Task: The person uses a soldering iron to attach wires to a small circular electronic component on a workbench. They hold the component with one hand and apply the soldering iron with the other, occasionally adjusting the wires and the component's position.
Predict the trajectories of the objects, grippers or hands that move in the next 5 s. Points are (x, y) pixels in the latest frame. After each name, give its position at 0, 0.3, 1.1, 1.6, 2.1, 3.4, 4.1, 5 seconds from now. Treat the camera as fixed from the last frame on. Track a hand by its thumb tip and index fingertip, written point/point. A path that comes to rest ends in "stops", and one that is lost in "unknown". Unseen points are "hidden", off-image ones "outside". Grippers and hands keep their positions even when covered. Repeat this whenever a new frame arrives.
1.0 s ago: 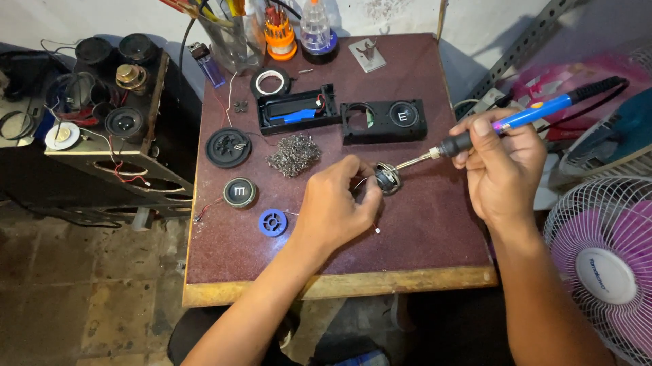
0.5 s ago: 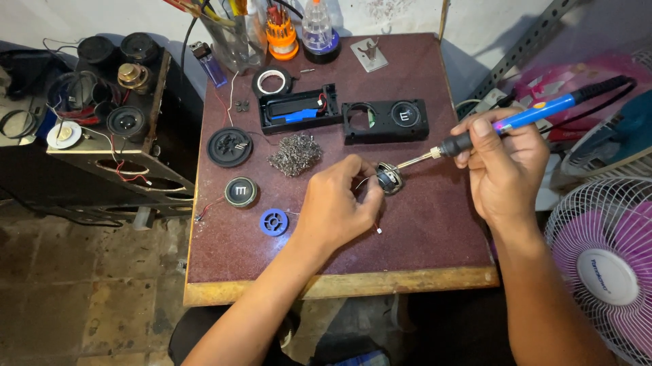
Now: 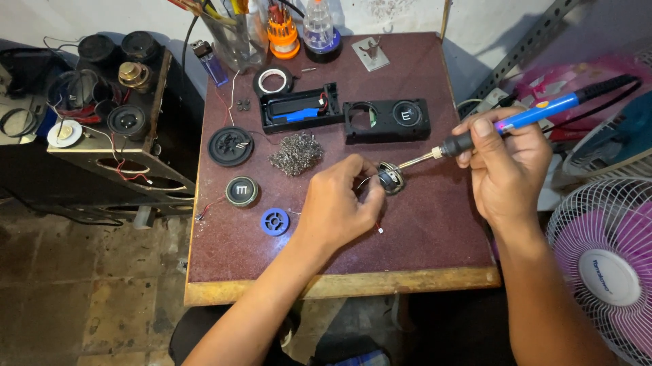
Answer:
right hand: (475, 123)/(476, 129) (476, 122)/(477, 128) (474, 121)/(477, 127) (487, 120)/(484, 127) (476, 120)/(477, 127) (478, 116)/(476, 125) (474, 117)/(474, 123) (493, 111)/(488, 120)

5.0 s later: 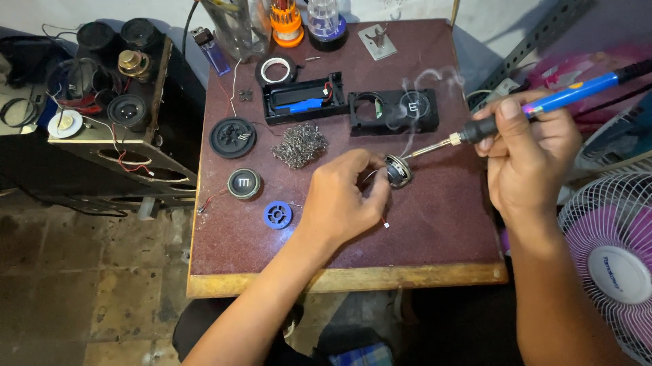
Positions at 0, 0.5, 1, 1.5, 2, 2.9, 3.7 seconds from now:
blue soldering iron: (538, 107) (555, 114) (560, 118) (559, 117) (559, 117) (565, 118) (566, 119)
thin solder wire: (370, 175) (344, 141) (360, 143) (361, 143) (359, 143) hidden hidden
left hand: (379, 177)/(380, 172) (338, 145)/(335, 134) (389, 184)/(394, 163) (392, 188)/(398, 167) (381, 172)/(384, 163) (391, 157)/(396, 152) (391, 157)/(396, 153)
right hand: (506, 102)/(501, 111) (526, 107)/(520, 117) (532, 110)/(525, 121) (529, 110)/(520, 121) (528, 110)/(523, 121) (536, 113)/(529, 122) (538, 113)/(531, 124)

